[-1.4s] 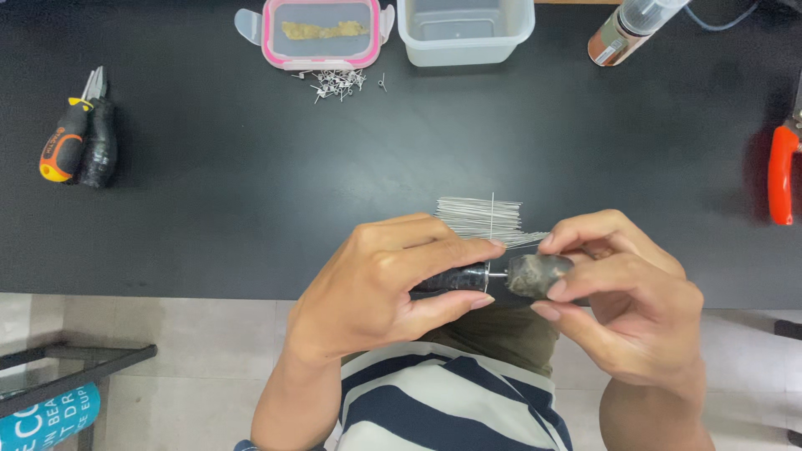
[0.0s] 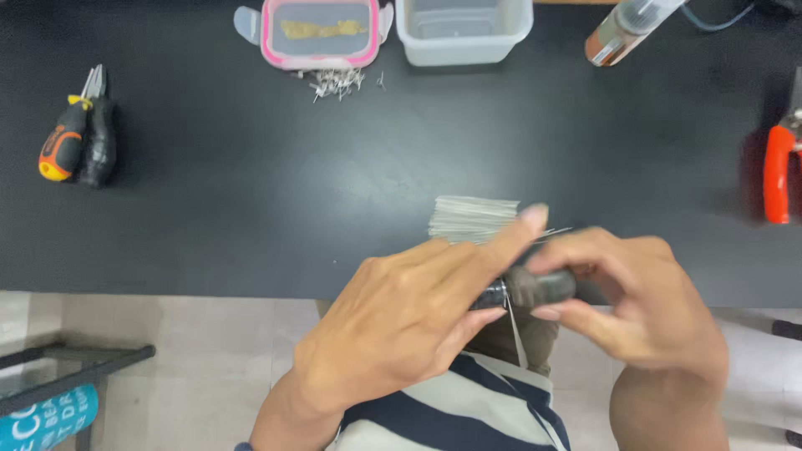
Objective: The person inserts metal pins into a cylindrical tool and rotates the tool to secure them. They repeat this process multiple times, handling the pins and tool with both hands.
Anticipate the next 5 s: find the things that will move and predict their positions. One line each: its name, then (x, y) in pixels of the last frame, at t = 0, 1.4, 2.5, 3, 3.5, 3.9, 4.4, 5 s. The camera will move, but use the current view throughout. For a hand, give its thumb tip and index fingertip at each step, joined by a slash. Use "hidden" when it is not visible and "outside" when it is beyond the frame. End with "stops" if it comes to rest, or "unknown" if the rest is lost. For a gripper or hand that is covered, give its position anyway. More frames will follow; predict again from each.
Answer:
black cylindrical tool with metal rod: (479, 297) (468, 282) (329, 192) (312, 213) (309, 215) (307, 208) (312, 216) (319, 236)
gray-brown cylindrical winding tool: (541, 287) (535, 272) (628, 223) (576, 285) (572, 250) (529, 220) (532, 234) (558, 237)
thin metal pin: (515, 326) (497, 276) (350, 184) hidden hidden hidden hidden hidden
left hand: (494, 309)/(529, 218) (482, 297)/(510, 210) (357, 201)/(361, 175) (338, 207)/(317, 149) (337, 211)/(324, 164) (329, 201)/(323, 217) (339, 209)/(329, 219) (338, 243)/(347, 235)
right hand: (541, 311)/(539, 269) (551, 280)/(552, 281) (591, 193)/(595, 192) (546, 276)/(549, 190) (527, 240)/(535, 212) (461, 244)/(520, 186) (481, 237)/(491, 218) (506, 226)/(514, 204)

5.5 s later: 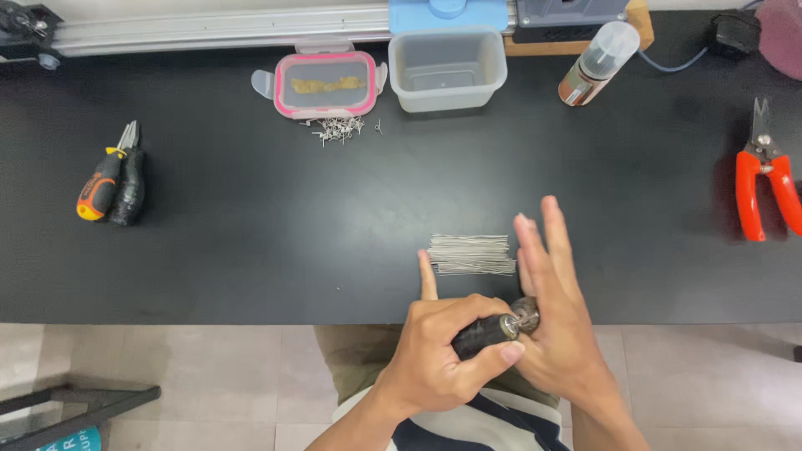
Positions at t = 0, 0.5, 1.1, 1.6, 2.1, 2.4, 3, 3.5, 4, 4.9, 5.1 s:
black cylindrical tool with metal rod: (484, 335) (476, 320) (368, 270) (389, 272) (407, 309) (436, 343) (439, 344) (446, 299) (452, 298) (468, 299) (473, 303)
gray-brown cylindrical winding tool: (526, 313) (528, 303) (546, 268) (557, 261) (614, 277) (596, 290) (583, 283) (541, 293) (526, 293) stops
thin metal pin: hidden hidden hidden hidden (512, 304) (497, 344) (494, 333) (484, 264) (480, 267) (505, 318) (511, 328)
left hand: (515, 344)/(507, 324) (506, 326)/(503, 311) (395, 264)/(395, 255) (423, 279)/(422, 254) (438, 327)/(456, 285) (458, 372)/(500, 322) (463, 371)/(492, 339) (476, 319)/(484, 273) (481, 317)/(486, 273) (483, 310)/(510, 279) (485, 316)/(507, 232)
right hand: (489, 306)/(517, 221) (498, 295)/(511, 212) (499, 262)/(501, 252) (506, 248)/(506, 252) (540, 279)/(547, 278) (531, 304)/(527, 304) (519, 298)/(520, 297) (531, 322)/(558, 279) (521, 314)/(547, 282) (570, 269)/(520, 297) (527, 316)/(520, 275)

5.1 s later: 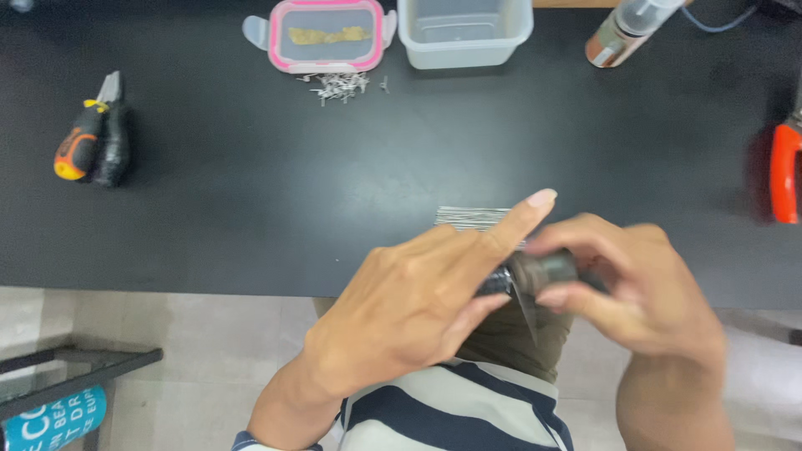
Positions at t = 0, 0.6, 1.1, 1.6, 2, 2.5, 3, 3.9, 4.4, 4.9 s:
black cylindrical tool with metal rod: (486, 283) (473, 276) (481, 283) (449, 274) (435, 265) (318, 188) (390, 235) (446, 317) (450, 272) (456, 274)
gray-brown cylindrical winding tool: (544, 272) (533, 259) (541, 272) (580, 240) (579, 238) (567, 247) (586, 241) (610, 266) (555, 274) (540, 274)
thin metal pin: (525, 311) (505, 288) (507, 284) (483, 264) (466, 259) hidden hidden hidden hidden hidden
thin metal pin: hidden hidden hidden hidden hidden hidden hidden (506, 307) (496, 235) (494, 238)
left hand: (498, 296)/(532, 205) (488, 287)/(492, 254) (495, 296)/(511, 246) (478, 299)/(489, 221) (460, 272)/(459, 250) (334, 193)/(325, 106) (424, 251)/(435, 202) (473, 345)/(504, 314) (495, 307)/(493, 247) (494, 294)/(495, 247)
right hand: (542, 298)/(536, 253) (545, 320)/(540, 223) (547, 277)/(523, 257) (563, 262)/(598, 219) (530, 221)/(537, 216) (507, 253)/(516, 216) (527, 221)/(529, 225) (534, 274)/(535, 273) (570, 280)/(577, 254) (541, 296)/(554, 291)

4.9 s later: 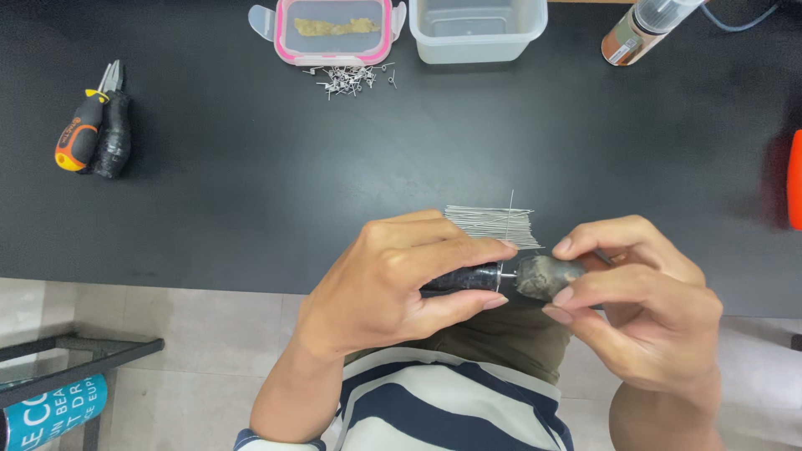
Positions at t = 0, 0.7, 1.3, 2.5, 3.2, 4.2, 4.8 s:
black cylindrical tool with metal rod: (465, 277) (487, 293) (488, 288) (485, 280) (445, 265) (390, 246) (456, 321)
gray-brown cylindrical winding tool: (550, 278) (552, 291) (551, 276) (549, 270) (589, 248) (639, 243) (629, 276)
thin metal pin: (505, 241) (514, 317) (521, 318) (509, 278) (479, 260) hidden hidden
thin metal pin: hidden hidden hidden hidden hidden (536, 231) (515, 322)
left hand: (503, 298)/(506, 250) (512, 318)/(522, 254) (501, 298)/(517, 252) (498, 299)/(516, 220) (472, 278)/(480, 233) (426, 267)/(438, 224) (479, 356)/(527, 302)
right hand: (550, 300)/(565, 296) (579, 289)/(564, 282) (551, 324)/(553, 249) (538, 298)/(528, 256) (533, 235)/(548, 232) (560, 227)/(565, 228) (555, 282)/(551, 281)

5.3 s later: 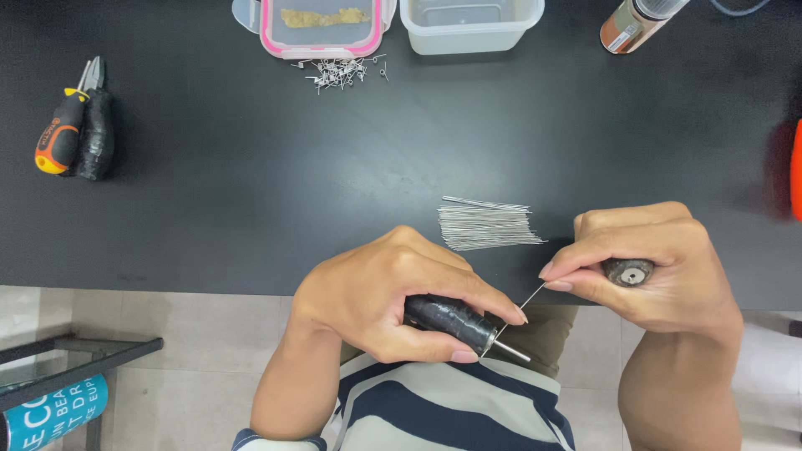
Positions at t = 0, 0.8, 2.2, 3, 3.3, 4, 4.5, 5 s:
black cylindrical tool with metal rod: (451, 321) (463, 273) (494, 289) (480, 273) (480, 272) (445, 263) (392, 219) (375, 221)
gray-brown cylindrical winding tool: (629, 271) (562, 278) (553, 277) (544, 257) (543, 259) (596, 228) (579, 240) (590, 240)
thin metal pin: (514, 317) (507, 240) (517, 285) (505, 272) (504, 269) (483, 259) (422, 212) hidden
left hand: (480, 356)/(515, 320) (494, 297)/(508, 248) (505, 302)/(550, 224) (489, 289)/(514, 245) (491, 294)/(509, 202) (473, 281)/(485, 224) (414, 229)/(418, 201) (412, 235)/(411, 153)
right hand: (551, 277)/(550, 276) (542, 297)/(569, 285) (583, 259)/(551, 288) (581, 232)/(581, 282) (528, 286)/(519, 242) (545, 218)/(553, 202) (521, 237)/(530, 213) (528, 217)/(529, 221)

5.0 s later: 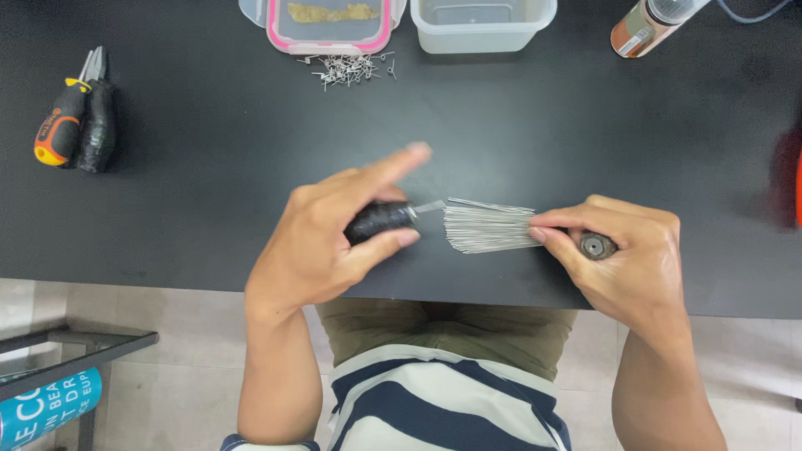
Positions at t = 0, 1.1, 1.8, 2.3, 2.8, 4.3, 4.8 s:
black cylindrical tool with metal rod: (380, 222) (455, 322) (471, 288) (483, 292) (509, 298) (487, 285) (453, 280)
gray-brown cylindrical winding tool: (597, 246) (639, 273) (580, 291) (556, 291) (565, 289) (550, 277) (608, 238)
thin metal pin: hidden (522, 316) (518, 251) (511, 261) (532, 291) (513, 288) (491, 272)
left hand: (417, 236)/(419, 153) (485, 357)/(523, 321) (502, 310)/(517, 260) (509, 313)/(516, 265) (514, 317)/(562, 218) (498, 309)/(518, 223) (484, 310)/(496, 214)
right hand: (534, 220)/(535, 225) (559, 281)/(557, 278) (560, 320)/(596, 290) (546, 322)/(584, 280) (590, 313)/(557, 275) (556, 285)/(533, 260) (583, 257)/(630, 211)

